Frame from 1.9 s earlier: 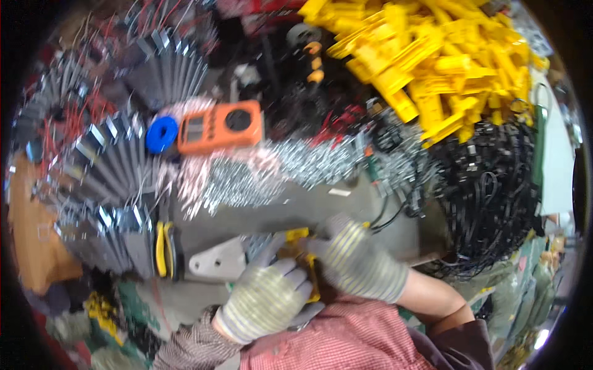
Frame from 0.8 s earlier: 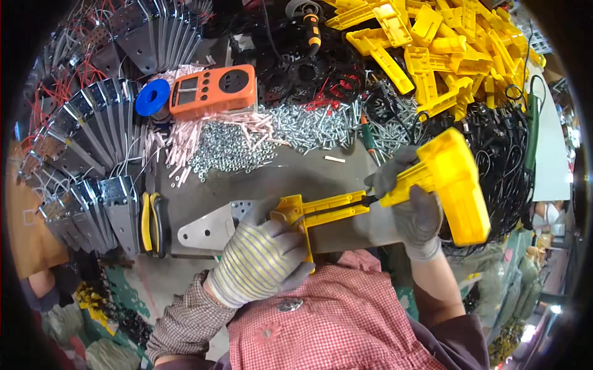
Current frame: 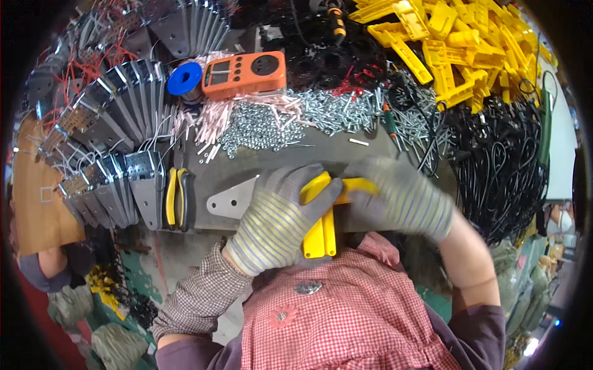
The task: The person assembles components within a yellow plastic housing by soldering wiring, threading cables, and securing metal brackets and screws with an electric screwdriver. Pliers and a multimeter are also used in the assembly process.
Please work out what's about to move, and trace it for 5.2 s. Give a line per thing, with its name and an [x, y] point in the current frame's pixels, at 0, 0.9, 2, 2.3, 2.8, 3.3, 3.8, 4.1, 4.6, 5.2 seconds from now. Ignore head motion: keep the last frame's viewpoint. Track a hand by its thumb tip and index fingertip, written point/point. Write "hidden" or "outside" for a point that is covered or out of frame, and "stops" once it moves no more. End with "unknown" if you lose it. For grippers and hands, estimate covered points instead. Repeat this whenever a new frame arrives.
long silver screw: hidden hidden hidden hidden [395, 206] [394, 202] [336, 204] [337, 203] stops
long silver screw: hidden hidden hidden hidden hidden [331, 150] [332, 165] [332, 173] stops
left hand: [325, 251]/[338, 182] [318, 256]/[339, 187] [333, 234]/[344, 168] [364, 126]/[366, 120] [377, 119]/[380, 115] [330, 161]/[335, 150] [342, 176]/[350, 169] [314, 128]/[320, 123] [289, 150]/[290, 136] [288, 149]/[293, 136]
right hand: [355, 191]/[352, 167] [340, 157]/[346, 154] [390, 110]/[387, 105] [447, 85]/[440, 80] [400, 214]/[407, 196] [403, 212]/[409, 202] [356, 220]/[350, 204] [357, 214]/[352, 199] [356, 127]/[349, 112] [377, 158]/[369, 144]

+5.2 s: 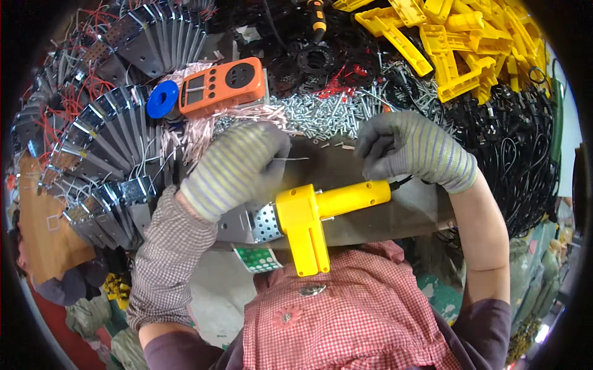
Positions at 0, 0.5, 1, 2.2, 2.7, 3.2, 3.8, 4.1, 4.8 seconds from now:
yellow welder body with metal plate: [282, 215] [282, 215] [282, 215] [282, 215] [282, 215] [282, 215] [303, 206] [296, 208] [299, 203]
yellow plastic housing cover: [304, 212] [304, 212] [304, 212] [304, 212] [304, 212] [304, 212] [327, 212] [327, 211] [327, 207]
left hand: [276, 163]/[279, 150] [295, 201]/[301, 187] [319, 155]/[325, 146] [294, 281]/[297, 267] [297, 287]/[304, 275] [300, 286]/[308, 272] [346, 226]/[365, 184] [357, 214]/[358, 184] [372, 210]/[359, 184]
right hand: [372, 171]/[363, 153] [357, 151]/[349, 129] [372, 150]/[368, 114] [323, 278]/[304, 266] [332, 285]/[316, 260] [363, 137]/[358, 121] [386, 215]/[386, 208] [443, 188]/[443, 179] unknown

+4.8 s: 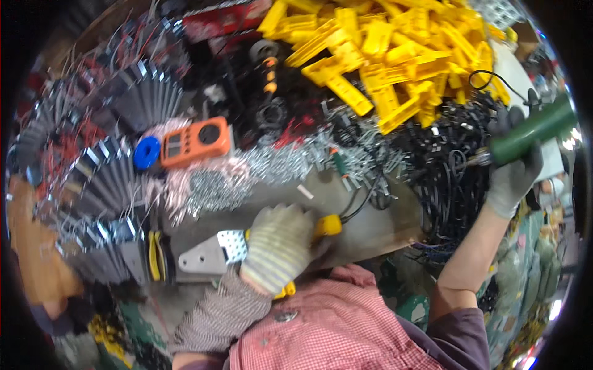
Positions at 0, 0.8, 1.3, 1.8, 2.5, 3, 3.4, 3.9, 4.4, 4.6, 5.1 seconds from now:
yellow welder body with metal plate: [264, 240] [258, 244] [259, 242] [257, 243] [270, 218] [271, 215] [277, 214] [269, 245] [280, 247] [278, 247] [272, 248]
yellow plastic housing cover: [289, 242] [282, 245] [282, 244] [281, 245] [295, 220] [294, 217] [300, 213] [290, 244] [291, 249] [288, 248] [288, 244]
green electric screwdriver: [528, 135] [408, 176] [440, 211] [423, 216] [379, 286] [384, 307] [392, 287] outside [321, 207] [318, 208] [368, 177]
left hand: [326, 240]/[313, 220] [325, 243]/[309, 228] [322, 242]/[315, 228] [320, 241]/[317, 218] [331, 201]/[318, 182] [324, 193]/[319, 182] [330, 197]/[324, 183] [317, 222]/[313, 206] [281, 271]/[267, 229] [280, 271]/[266, 228] [221, 247]/[209, 230]
right hand: [540, 137]/[519, 105] [348, 237]/[335, 179] [400, 235]/[367, 191] [366, 238]/[350, 222] [319, 336]/[306, 280] [302, 324]/[276, 280] [309, 282]/[292, 246] [282, 348]/[246, 289] [260, 276]/[263, 217] [256, 276]/[263, 236] [463, 161]/[396, 98]

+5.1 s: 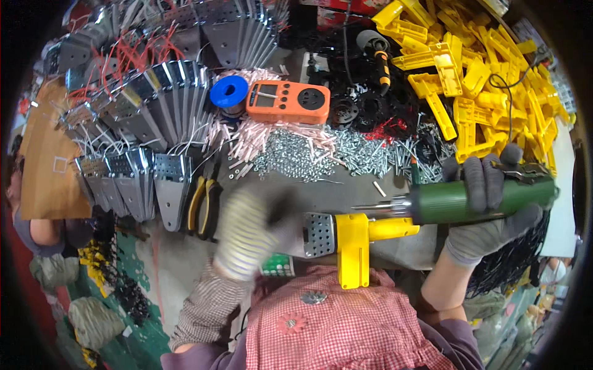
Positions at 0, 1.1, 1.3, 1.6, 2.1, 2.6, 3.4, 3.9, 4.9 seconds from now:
yellow welder body with metal plate: [341, 233] [336, 234] [335, 234] [334, 235] [334, 236] [334, 237] [321, 232] [322, 231] [333, 232]
green electric screwdriver: [468, 200] [437, 212] [439, 212] [440, 212] [441, 211] [440, 211] [451, 239] [446, 238] [443, 237]
left hand: [286, 216]/[279, 195] [315, 231]/[312, 227] [318, 231]/[315, 226] [318, 232]/[317, 223] [321, 232]/[323, 219] [321, 230]/[326, 219] [223, 175]/[219, 170] [309, 252]/[309, 249] [321, 256]/[318, 248]
right hand: [536, 215]/[509, 148] [484, 202]/[466, 189] [486, 203]/[468, 189] [489, 202]/[472, 188] [488, 200]/[471, 186] [487, 200]/[471, 187] [498, 238]/[484, 214] [492, 236]/[478, 216] [488, 231]/[473, 217]

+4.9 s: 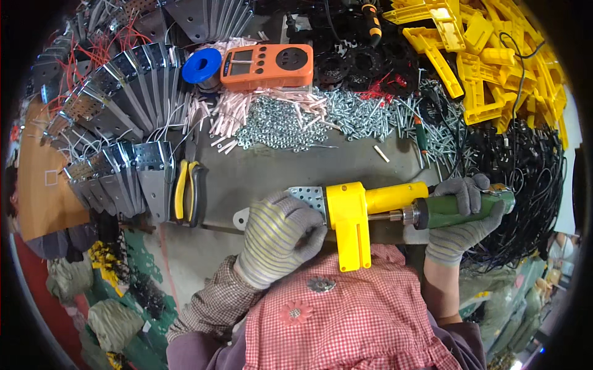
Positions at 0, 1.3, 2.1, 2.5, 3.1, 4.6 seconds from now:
green electric screwdriver: [456, 208] [455, 211] [481, 213] [474, 191] [460, 181] [450, 178]
yellow and black pliers: [189, 183] [189, 183] [208, 165] [211, 180] [266, 173] [247, 172]
left hand: [319, 234]/[314, 226] [317, 233]/[319, 223] [216, 200]/[218, 191] [214, 180]/[217, 171] [316, 197]/[255, 92] [299, 159]/[288, 136]
right hand: [505, 203]/[488, 186] [509, 215]/[494, 182] [530, 218]/[518, 184] [522, 190]/[503, 153] [509, 172]/[490, 145] [486, 167]/[478, 151]

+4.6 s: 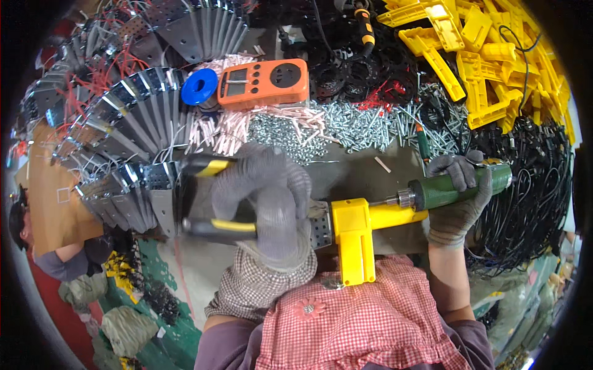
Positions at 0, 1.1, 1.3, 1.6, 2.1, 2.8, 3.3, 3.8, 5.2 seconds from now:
yellow welder body with metal plate: [336, 222] [336, 222] [336, 222] [336, 222] [329, 222] [314, 226] [263, 202] [263, 198] [268, 196]
yellow plastic housing cover: [357, 224] [357, 224] [357, 224] [357, 224] [350, 228] [335, 228] [270, 182] [270, 181] [264, 183]
green electric screwdriver: [452, 187] [460, 189] [465, 193] [477, 197] [555, 126] [444, 198] stops
yellow and black pliers: [243, 199] [236, 215] [195, 180] [198, 158] [201, 177] stops
black power cord with plug: hidden hidden hidden hidden [471, 185] [454, 142] [304, 58] [278, 72] [307, 43]
left hand: [285, 189]/[275, 167] [292, 196]/[269, 156] [214, 199]/[196, 172] [229, 192]/[215, 165] [307, 251]/[309, 203] [281, 254]/[275, 207] [233, 204]/[224, 191] [242, 252]/[230, 242] [271, 221]/[228, 174]
right hand: [489, 173]/[481, 156] [513, 199]/[483, 152] [516, 205]/[490, 157] [511, 201]/[485, 156] [536, 140]/[555, 117] [441, 114]/[451, 102] [311, 49]/[294, 48] [296, 61]/[265, 57] [271, 144]/[276, 137]

